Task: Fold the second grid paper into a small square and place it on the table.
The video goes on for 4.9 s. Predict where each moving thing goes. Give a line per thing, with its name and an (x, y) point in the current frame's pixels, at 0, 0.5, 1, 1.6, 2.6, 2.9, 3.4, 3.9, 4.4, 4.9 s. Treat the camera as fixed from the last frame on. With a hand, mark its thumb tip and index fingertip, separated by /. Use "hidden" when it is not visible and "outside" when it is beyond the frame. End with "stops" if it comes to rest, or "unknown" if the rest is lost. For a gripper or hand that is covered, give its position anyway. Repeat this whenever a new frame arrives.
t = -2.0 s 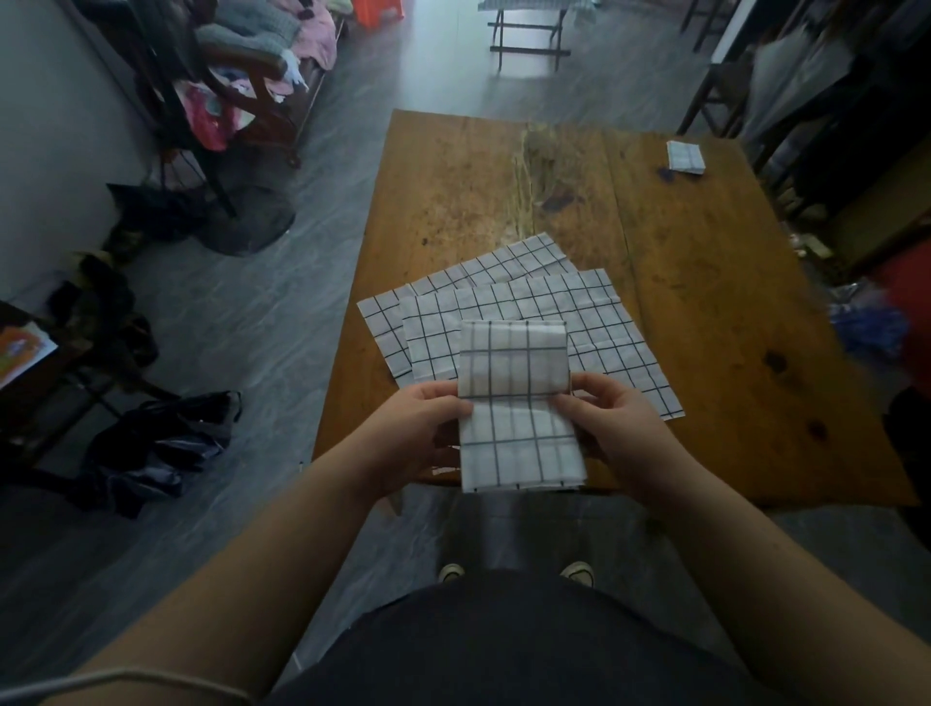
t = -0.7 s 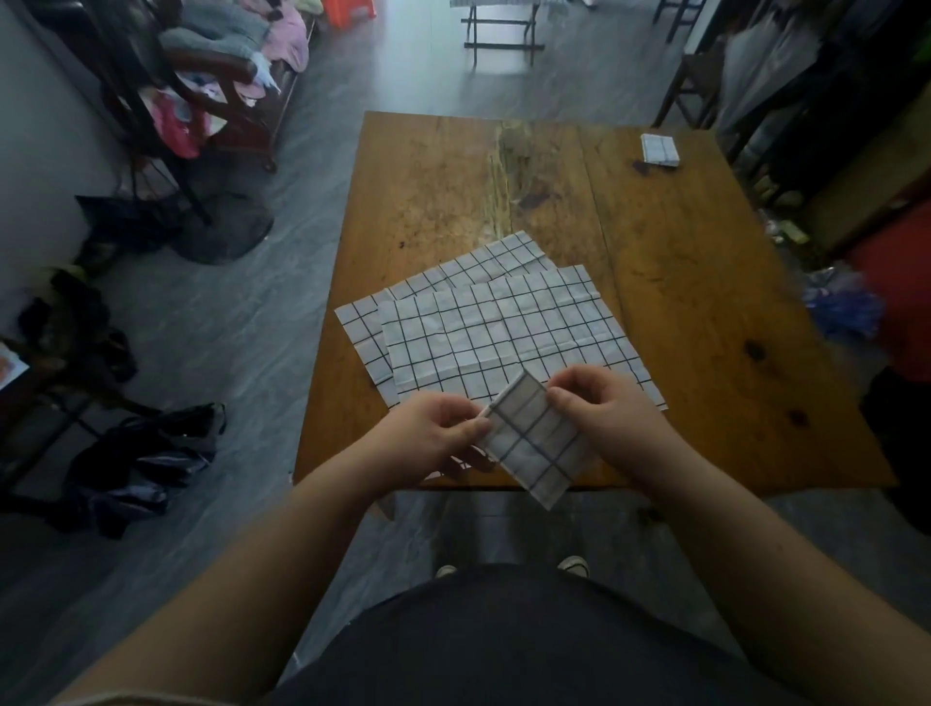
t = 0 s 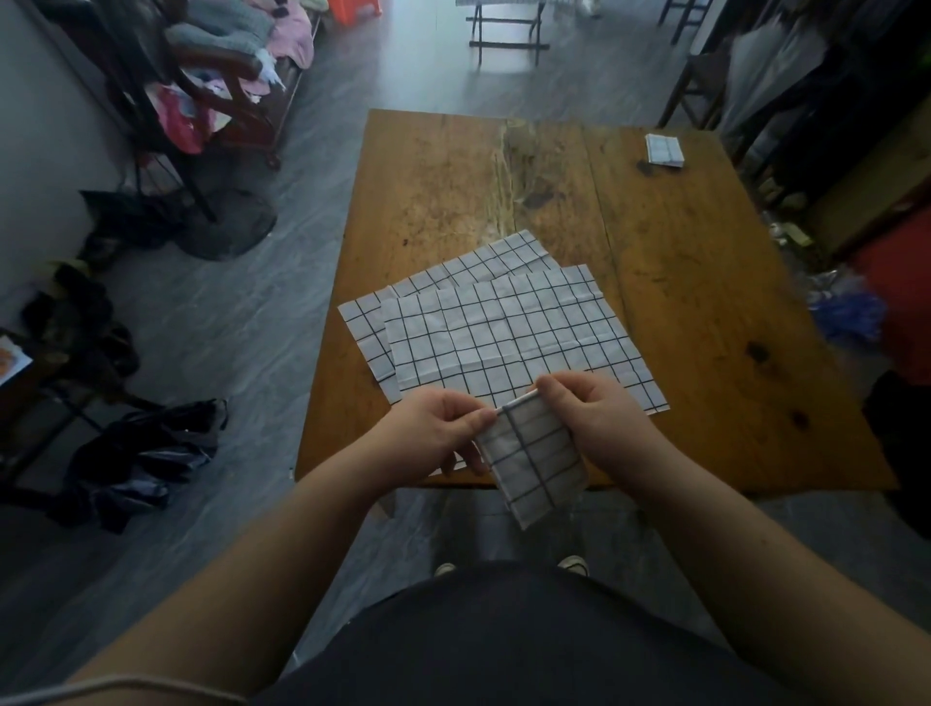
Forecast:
small folded white grid paper: (531, 457) (517, 441) (504, 441) (479, 423) (473, 448) (536, 475) (790, 507) outside outside outside
left hand: (491, 413)/(500, 436) (475, 395)/(488, 413) (509, 364)/(511, 379) (466, 349)/(471, 363) (475, 372)/(477, 386) (557, 400)/(551, 415) (776, 478)/(744, 468) outside outside outside
right hand: (535, 378)/(526, 403) (537, 401)/(523, 420) (523, 404)/(514, 425) (536, 414)/(520, 425) (516, 440)/(503, 454) (547, 428)/(548, 455) (858, 496)/(809, 488) outside outside outside

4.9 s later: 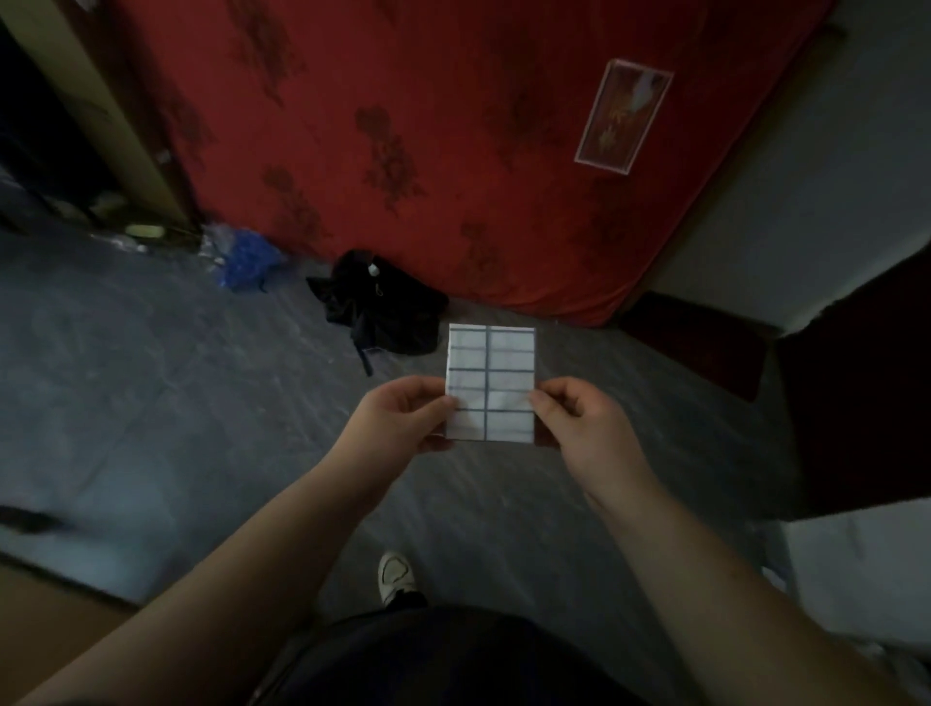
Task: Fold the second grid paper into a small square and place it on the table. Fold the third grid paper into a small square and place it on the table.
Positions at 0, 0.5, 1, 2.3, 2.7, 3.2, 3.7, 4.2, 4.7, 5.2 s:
small folded white grid paper: (490, 383) (298, 186) (118, 95) outside outside outside outside outside outside outside
left hand: (449, 403)/(461, 397) (289, 236)/(294, 237) (114, 146)/(115, 141) outside outside outside outside outside outside outside
right hand: (531, 393)/(527, 395) (354, 225)/(347, 219) (172, 134)/(161, 121) outside outside outside outside outside outside outside

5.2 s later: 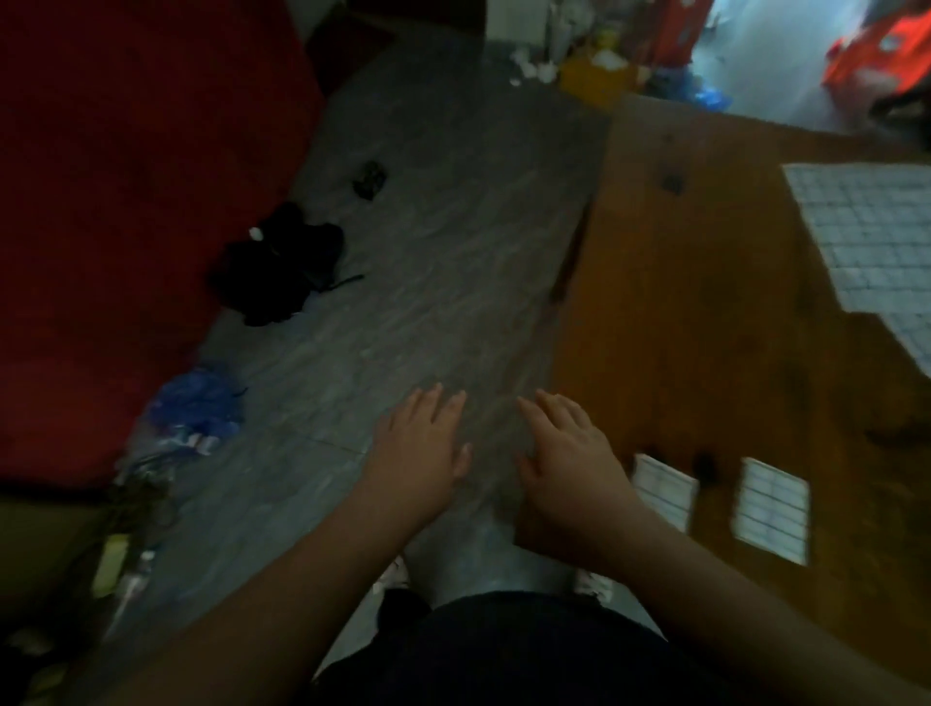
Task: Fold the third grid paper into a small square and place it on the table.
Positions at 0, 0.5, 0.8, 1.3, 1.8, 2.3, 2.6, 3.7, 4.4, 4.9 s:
white grid paper sheet: (876, 236) (876, 236) (876, 236) (876, 236) (876, 236) (876, 236) (876, 236) (876, 236) (876, 236) (898, 266)
left hand: (468, 441)/(457, 384) (161, 357)/(138, 314) (219, 248)/(206, 209) (370, 34)/(363, 11) outside outside outside outside outside outside
right hand: (513, 447)/(521, 390) (224, 331)/(245, 284) (288, 242)/(312, 210) (407, 31)/(423, 4) outside outside outside outside outside outside/(925, 181)

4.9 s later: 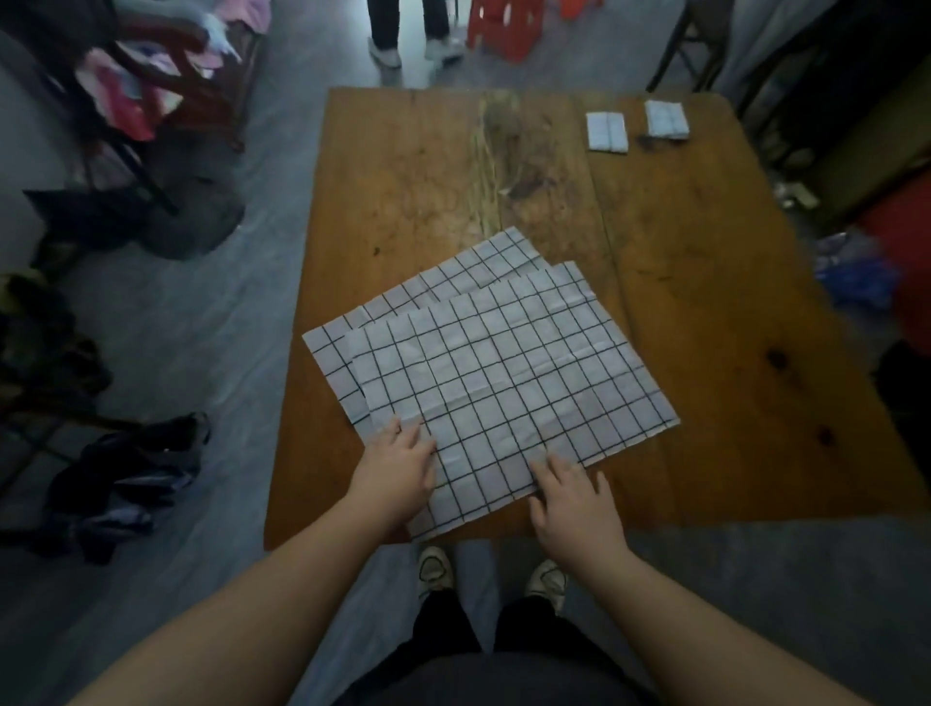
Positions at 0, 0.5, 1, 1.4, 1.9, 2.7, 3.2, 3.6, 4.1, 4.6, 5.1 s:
white grid paper sheet: (502, 386) (493, 380) (507, 377) (499, 379) (494, 380) (495, 353) stops
left hand: (436, 461)/(434, 434) (470, 505)/(490, 472) (430, 501)/(439, 460) (418, 503)/(415, 506) (418, 487)/(422, 484) (426, 275)/(433, 272) (453, 330)/(462, 301) (480, 417)/(482, 375) (480, 419)/(481, 379) (492, 424)/(491, 383) (448, 428)/(446, 386)
right hand: (530, 493)/(535, 453) (582, 450)/(574, 403) (526, 541)/(525, 491) (557, 545)/(546, 523) (564, 524)/(557, 528) (563, 277)/(560, 288) (563, 308)/(561, 289) (600, 397)/(612, 382) (598, 374)/(594, 378) (506, 425)/(503, 387) (543, 433)/(555, 397)

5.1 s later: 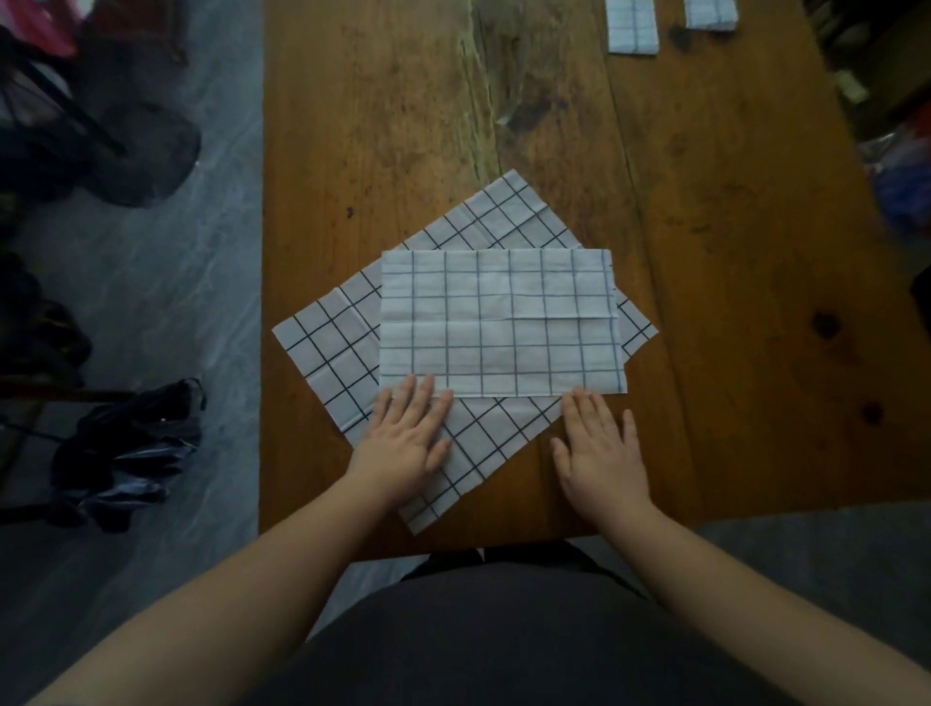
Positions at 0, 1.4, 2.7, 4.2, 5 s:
white grid paper sheet: (499, 322) (504, 321) (507, 310) (841, 553) outside
left hand: (448, 433)/(444, 382) (495, 395)/(501, 377) (472, 401)/(477, 414) outside/(917, 429) outside
right hand: (556, 433)/(569, 388) (613, 380)/(634, 375) (540, 330)/(532, 301) (915, 497)/(901, 509) outside

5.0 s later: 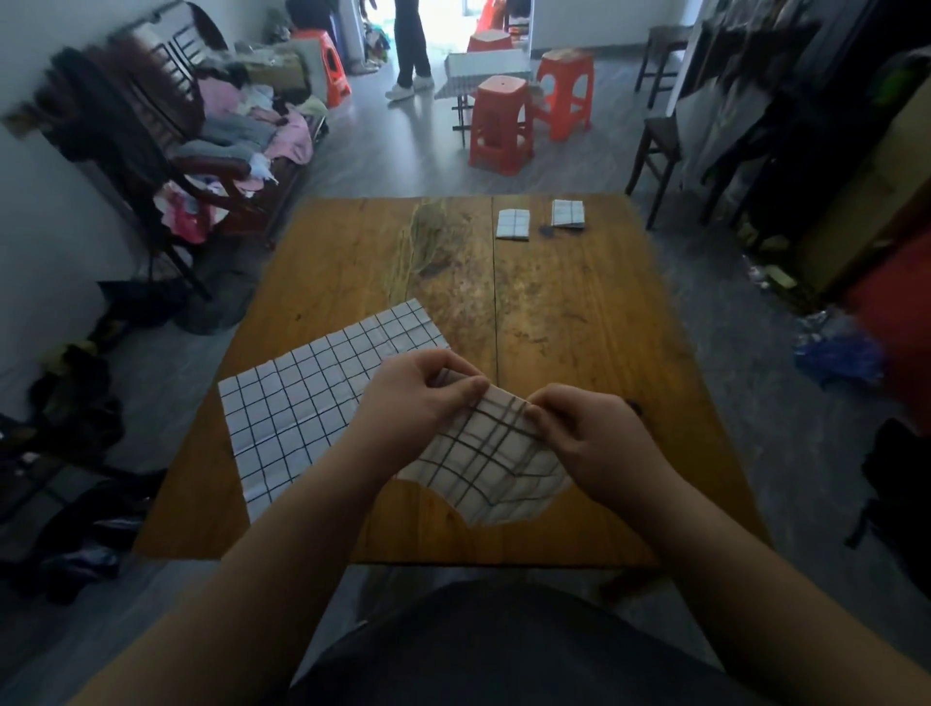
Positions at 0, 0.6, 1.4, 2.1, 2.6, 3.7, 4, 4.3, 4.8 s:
white grid paper sheet: (487, 456) (383, 419) (388, 424) (419, 443) (431, 412) (432, 419) (436, 433) (444, 438) (486, 450)
left hand: (484, 379)/(483, 384) (392, 366)/(392, 368) (330, 344)/(337, 347) (428, 371)/(439, 374) (390, 336)/(374, 284) (411, 378)/(410, 374) (418, 386)/(427, 380) (413, 395)/(425, 391) (428, 412)/(439, 409)
right hand: (530, 411)/(518, 417) (551, 391)/(537, 380) (494, 405)/(483, 415) (477, 410)/(466, 392) (472, 394)/(458, 395) (470, 382)/(466, 374) (461, 389)/(458, 386) (478, 389)/(470, 388) (505, 392)/(498, 395)

